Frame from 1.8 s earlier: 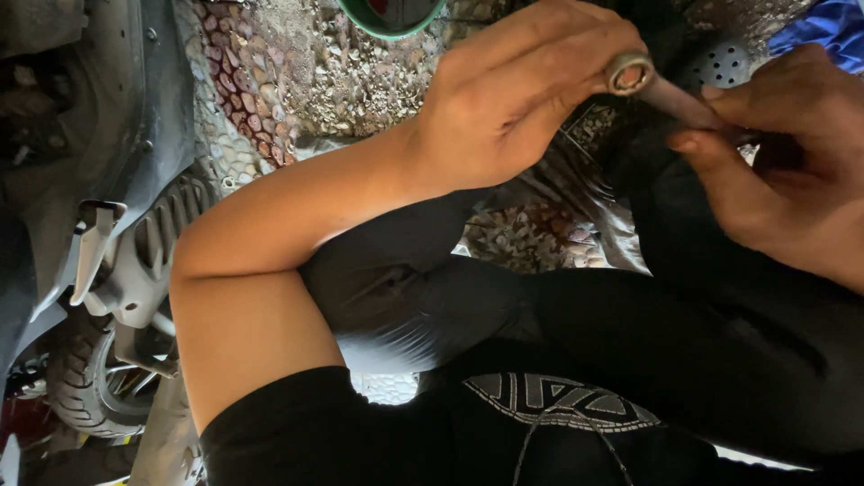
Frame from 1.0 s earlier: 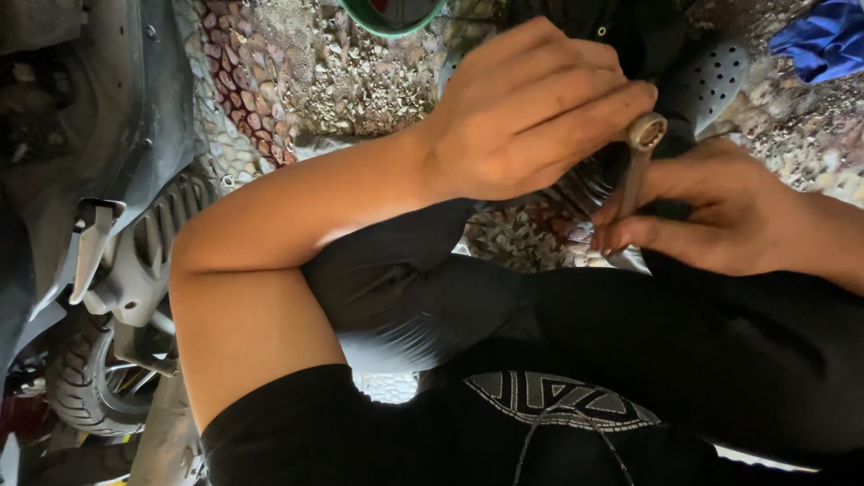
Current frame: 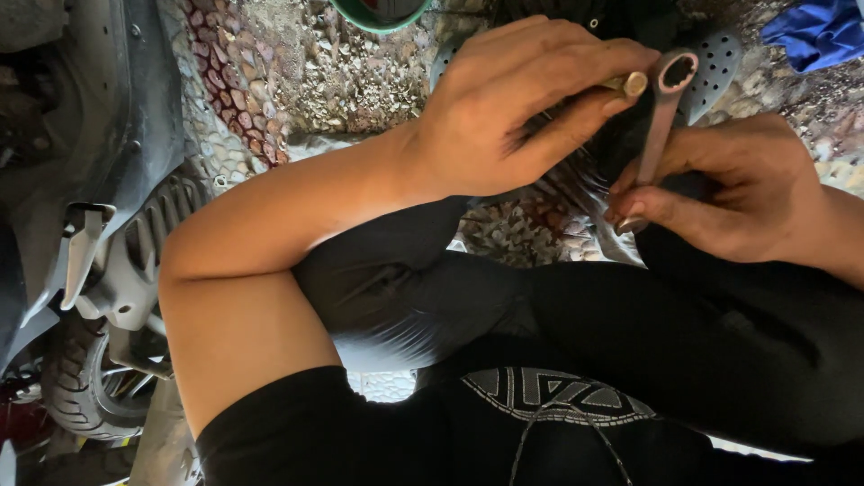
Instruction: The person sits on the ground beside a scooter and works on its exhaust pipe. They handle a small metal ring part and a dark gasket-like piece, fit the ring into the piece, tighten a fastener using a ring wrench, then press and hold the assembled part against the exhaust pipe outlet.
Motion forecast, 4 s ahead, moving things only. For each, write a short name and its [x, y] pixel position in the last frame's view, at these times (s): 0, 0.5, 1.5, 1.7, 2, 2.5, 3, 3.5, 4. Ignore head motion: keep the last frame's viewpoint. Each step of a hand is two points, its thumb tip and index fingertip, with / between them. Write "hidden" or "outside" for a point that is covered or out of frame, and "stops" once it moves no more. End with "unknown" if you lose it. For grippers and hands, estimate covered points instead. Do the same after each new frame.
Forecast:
silver combination wrench: [655, 140] [659, 122] [664, 105] [655, 111] [688, 105] [761, 153] [753, 173] [757, 178] [755, 194]
brass-coloured hex bolt: [626, 84] [635, 67] [635, 47] [631, 37] [605, 10] [642, 69] [645, 111] [648, 113] [647, 157]
left hand: [619, 102]/[639, 55] [626, 96]/[636, 52] [620, 89]/[639, 36] [612, 71]/[635, 22] [598, 45]/[622, 11] [622, 93]/[656, 58] [631, 119]/[669, 82] [619, 115]/[656, 82] [619, 145]/[663, 124]
right hand: [636, 206]/[630, 195] [631, 177]/[647, 156] [649, 130]/[691, 129] [640, 144]/[669, 137] [664, 157]/[674, 155] [734, 166]/[739, 132] [746, 192]/[724, 164] [758, 198]/[718, 175] [747, 224]/[696, 209]

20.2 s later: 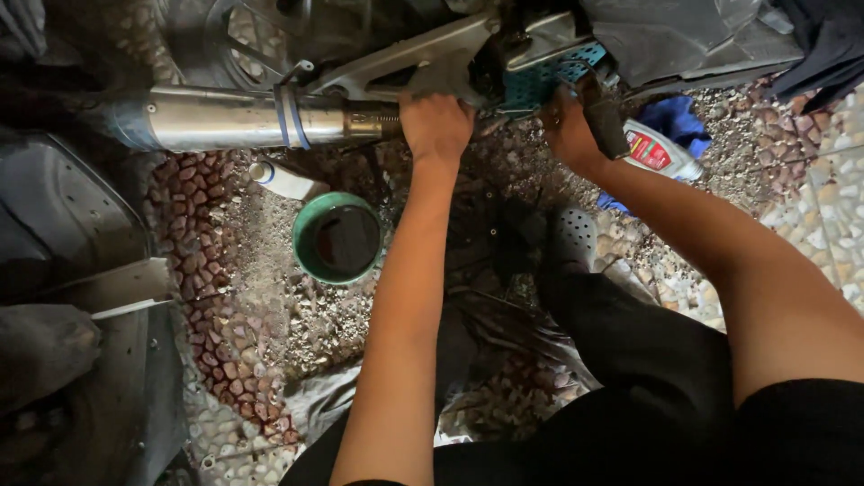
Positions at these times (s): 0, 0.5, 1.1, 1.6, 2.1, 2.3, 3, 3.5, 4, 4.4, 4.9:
silver combination wrench: [524, 117] [501, 134] [518, 115] [521, 109] [521, 114] [521, 121] [518, 120] [523, 113] [522, 110] [526, 114] [515, 117]
right hand: [541, 111]/[551, 106] [501, 147]/[499, 139] [544, 121]/[538, 111] [546, 110]/[543, 100] [542, 116]/[548, 107] [533, 131]/[543, 136] [543, 137]/[538, 123] [551, 114]/[543, 104] [550, 109]/[547, 100] [548, 115]/[545, 107] [540, 124]/[534, 117]

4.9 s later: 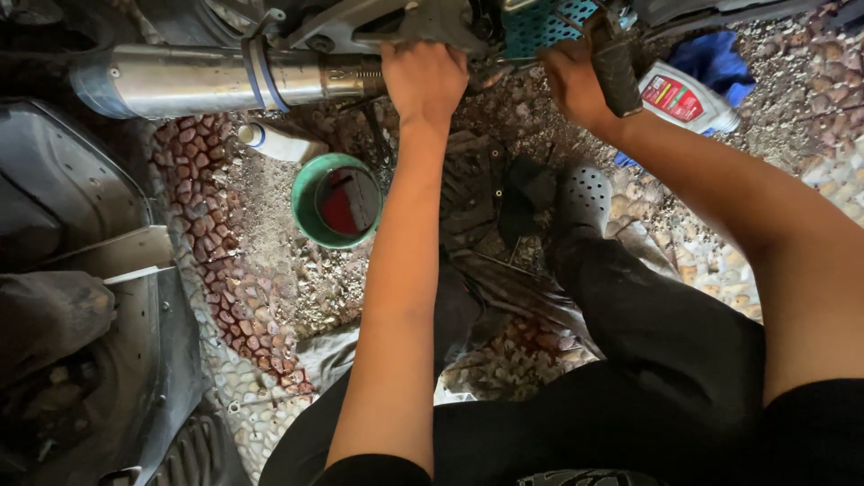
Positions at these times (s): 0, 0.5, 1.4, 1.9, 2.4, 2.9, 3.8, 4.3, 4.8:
silver combination wrench: [521, 59] [526, 63] [522, 55] [480, 98] [516, 69] [522, 58] [522, 54] [498, 85] [490, 95]
left hand: [452, 43]/[429, 72] [452, 44]/[428, 79] [449, 42]/[423, 79] [448, 44]/[425, 68] [454, 35]/[426, 71] [453, 39]/[430, 62] [441, 39]/[420, 62] stops
right hand: [550, 68]/[544, 58] [541, 70]/[548, 76] [543, 61]/[551, 58] [480, 99]/[479, 99] [545, 91]/[542, 71] [556, 70]/[547, 55] [541, 57]/[549, 37] [500, 90]/[508, 108] [489, 113]/[482, 136]

